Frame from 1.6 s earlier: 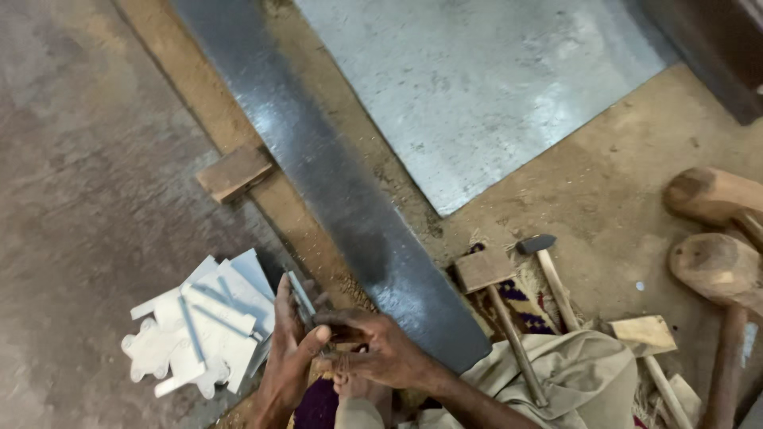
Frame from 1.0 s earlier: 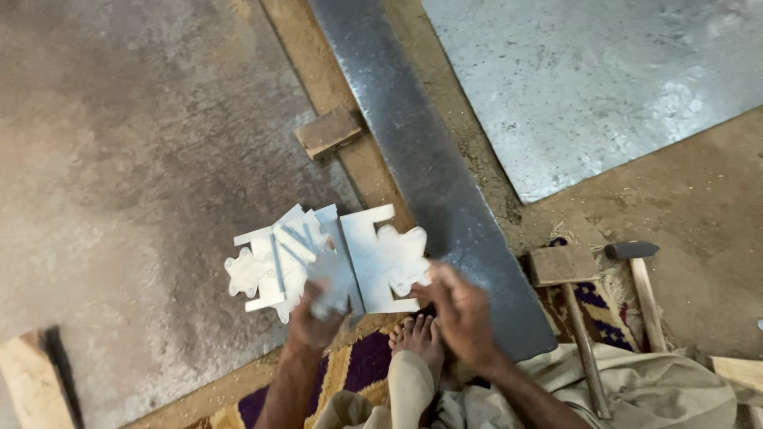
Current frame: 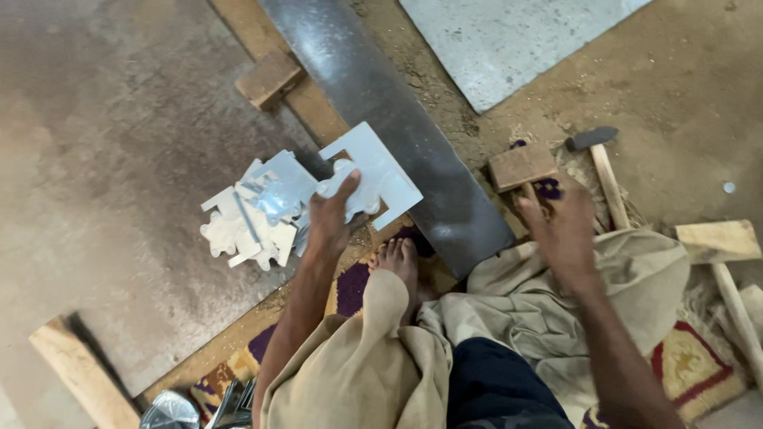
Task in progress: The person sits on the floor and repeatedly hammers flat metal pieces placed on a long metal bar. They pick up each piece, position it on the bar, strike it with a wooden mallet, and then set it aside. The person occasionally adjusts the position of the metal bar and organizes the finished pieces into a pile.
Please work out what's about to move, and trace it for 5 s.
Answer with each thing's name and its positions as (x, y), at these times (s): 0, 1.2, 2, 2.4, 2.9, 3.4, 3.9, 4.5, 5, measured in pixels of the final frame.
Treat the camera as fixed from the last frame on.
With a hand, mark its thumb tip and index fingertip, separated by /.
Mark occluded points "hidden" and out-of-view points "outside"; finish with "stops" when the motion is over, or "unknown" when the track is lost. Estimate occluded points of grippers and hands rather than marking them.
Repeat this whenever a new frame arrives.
wooden mallet: (528, 185) (432, 129) (462, 175) (421, 136) (452, 130) (459, 168) (480, 172) (440, 135) (461, 123)
notched metal plate with flower-shaped tab: (370, 179) (382, 162) (383, 162) (385, 162) (387, 161) stops
left hand: (357, 177)/(354, 169) (367, 156)/(349, 152) (369, 157)/(351, 150) (369, 156)/(349, 147) (371, 154)/(351, 144) stops
right hand: (518, 204)/(543, 184) (462, 190)/(465, 209) (485, 229)/(492, 218) (459, 200)/(459, 205) (467, 187)/(475, 194) (487, 226)/(498, 226) (494, 225)/(499, 218) (467, 190)/(475, 198) (475, 186)/(482, 195)

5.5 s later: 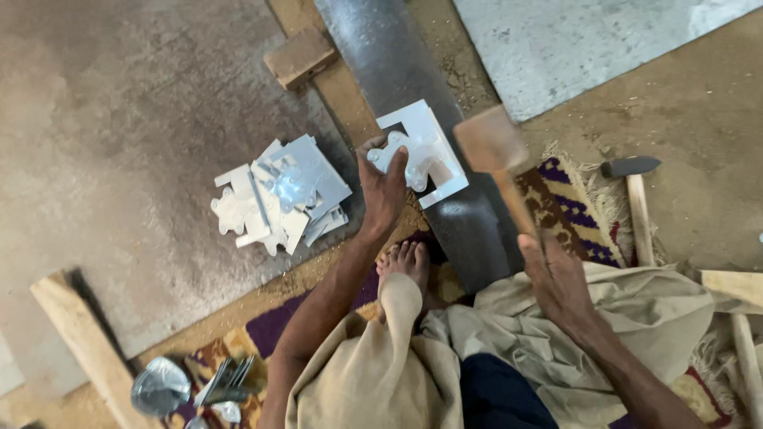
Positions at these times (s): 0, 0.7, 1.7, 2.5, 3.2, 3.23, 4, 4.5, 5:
wooden mallet: (503, 176) (599, 149) (482, 114) (493, 187) (496, 182) (496, 180) (496, 186) (453, 120) (536, 164)
notched metal plate with flower-shaped tab: (421, 154) (432, 147) (432, 144) (383, 151) (232, 103) stops
notched metal plate with flower-shaped tab: (243, 207) (243, 207) (243, 207) (243, 207) (217, 179) (213, 171) (405, 143) stops
left hand: (402, 153)/(383, 144) (423, 148)/(406, 148) (423, 145)/(401, 147) (368, 146)/(362, 146) (246, 181)/(238, 178) (243, 174)/(237, 172) (383, 133)/(326, 126) (393, 137)/(376, 130) (394, 142)/(377, 131)
right hand: (523, 240)/(528, 238) (572, 225)/(561, 251) (517, 179)/(517, 190) (514, 243)/(521, 259) (514, 243)/(515, 254) (514, 242)/(515, 255) (510, 243)/(508, 264) (487, 191)/(492, 212) (524, 226)/(525, 236)

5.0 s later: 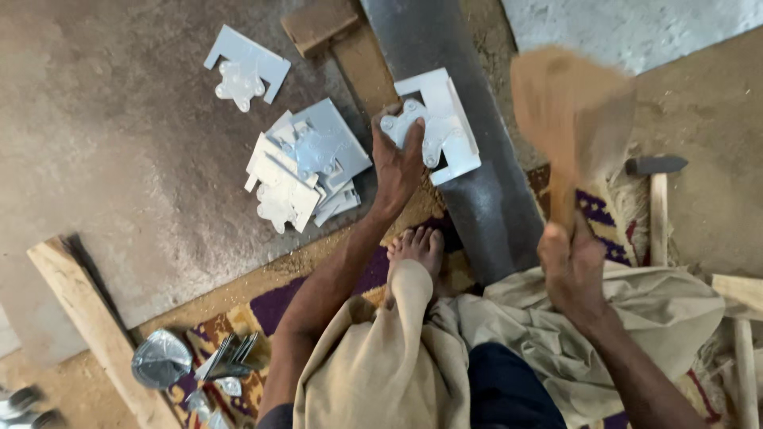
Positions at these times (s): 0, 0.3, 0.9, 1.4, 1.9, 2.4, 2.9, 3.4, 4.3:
wooden mallet: (565, 155) (548, 158) (540, 92) (518, 105) (508, 162) (547, 136) (501, 84) (515, 139) (586, 132)
left hand: (418, 121)/(399, 108) (419, 120)/(398, 106) (421, 121)/(400, 106) (420, 122)/(402, 108) (419, 124)/(399, 109) (422, 121)/(403, 106) (421, 122)/(401, 107) (421, 125)/(401, 109) (434, 124)/(415, 121)
right hand: (548, 218)/(544, 228) (538, 221)/(544, 234) (531, 169)/(527, 181) (536, 192)/(530, 206) (538, 228)/(543, 229) (541, 203)/(540, 195) (525, 171)/(523, 184) (536, 216)/(538, 223) (580, 216)/(567, 238)

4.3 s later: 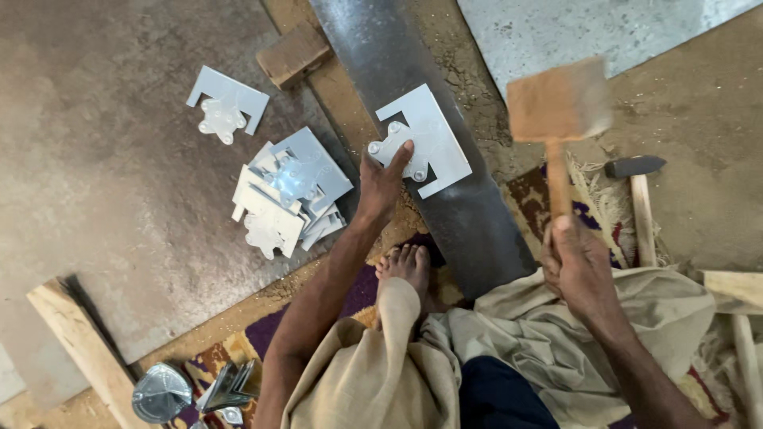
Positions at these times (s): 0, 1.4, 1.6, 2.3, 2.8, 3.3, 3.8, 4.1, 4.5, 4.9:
wooden mallet: (556, 141) (485, 159) (499, 178) (504, 175) (503, 175) (498, 173) (434, 111) (451, 142) (510, 157) (523, 147)
notched metal plate with flower-shaped tab: (421, 142) (425, 137) (395, 147) (224, 105) stops
notched metal plate with flower-shaped tab: (311, 170) (311, 170) (311, 170) (317, 152) (299, 130) (391, 143) (394, 140) (393, 140) (400, 147) (409, 156)
left hand: (408, 143)/(392, 141) (413, 140)/(404, 137) (377, 146)/(370, 143) (308, 171)/(264, 160) (273, 139)/(267, 141) (372, 141)/(358, 143) (379, 132)/(368, 122) (379, 131)/(369, 121) (387, 135)/(375, 128) (394, 145)/(380, 133)
right hand: (558, 224)/(548, 247) (519, 218)/(525, 217) (518, 233)/(522, 250) (514, 231)/(515, 254) (514, 233)/(512, 251) (509, 233)/(509, 254) (468, 185)/(476, 206) (483, 210)/(493, 228) (515, 223)/(515, 235) (509, 213)/(509, 227)

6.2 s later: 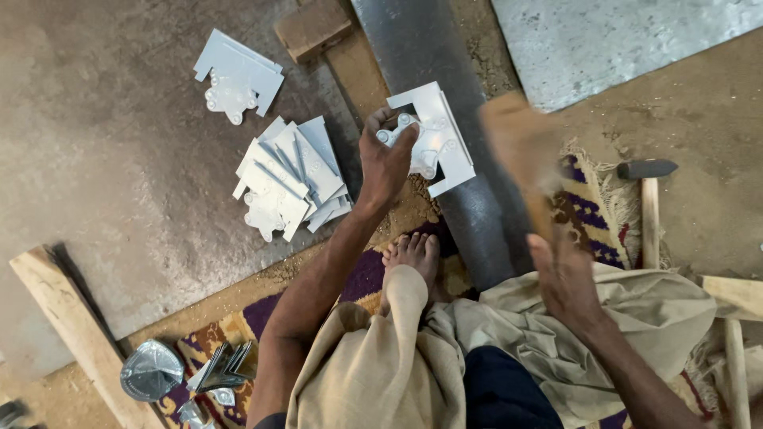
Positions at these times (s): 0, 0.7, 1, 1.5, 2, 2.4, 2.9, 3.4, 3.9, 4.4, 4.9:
wooden mallet: (533, 179) (499, 126) (500, 109) (510, 175) (610, 148) (582, 132) (545, 95) (536, 114) (514, 173) stops
notched metal plate with flower-shaped tab: (430, 139) (438, 146) (438, 144) (437, 140) (446, 139) (449, 135) (450, 134) (449, 135) (423, 144) (229, 88) (229, 88)
left hand: (414, 127)/(399, 113) (420, 133)/(404, 120) (421, 131)/(403, 119) (423, 127)/(402, 116) (434, 140)/(417, 137) (441, 137)/(429, 142) (439, 135)/(422, 135) (437, 136)/(426, 140) (407, 142)/(393, 135) (268, 194)/(223, 173) (248, 213)/(234, 203)
right hand: (541, 241)/(539, 238) (518, 203)/(515, 218) (521, 191)/(518, 210) (539, 237)/(536, 240) (594, 239)/(574, 262) (571, 216)/(558, 235) (552, 176)/(548, 200) (548, 197)/(540, 207) (534, 241)/(537, 235) (526, 238)/(527, 247) (527, 239)/(531, 244)

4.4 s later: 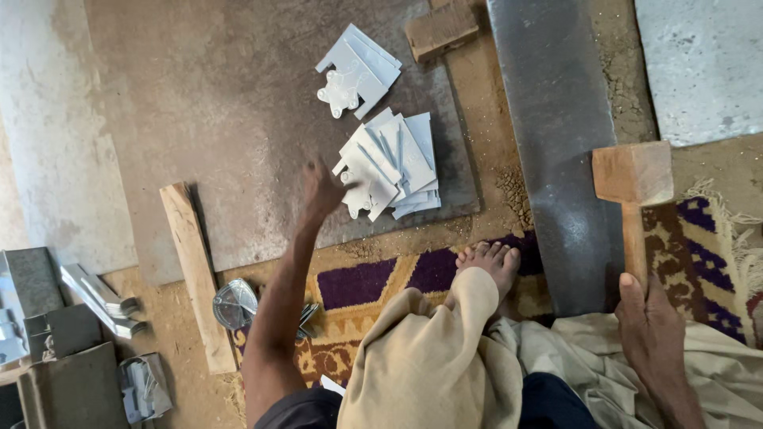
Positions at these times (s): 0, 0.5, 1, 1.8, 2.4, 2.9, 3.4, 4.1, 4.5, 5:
wooden mallet: (632, 205) (632, 207) (630, 208) (617, 143) (651, 199) (631, 137) (595, 133) (633, 186) (669, 179) (628, 129)
notched metal plate with flower-shaped tab: (365, 182) (361, 174) (516, 143) (525, 138) (529, 145) (531, 148) (530, 150) (532, 148) (535, 156) (535, 155)
left hand: (364, 177)/(331, 151) (345, 190)/(335, 179) (493, 141)/(485, 137) (516, 129)/(500, 122) (518, 139)/(502, 125) (520, 142)/(504, 128) (519, 142)/(502, 129) (521, 141)/(503, 125) (526, 148)/(509, 134) (524, 152)/(505, 137)
right hand: (626, 277)/(624, 287) (627, 278)/(630, 285) (619, 278)/(618, 305) (615, 221)/(611, 242) (625, 262)/(625, 278) (623, 230)/(614, 249) (612, 215)/(623, 219) (631, 270)/(630, 285) (638, 248)/(634, 256) (632, 222)/(622, 235)

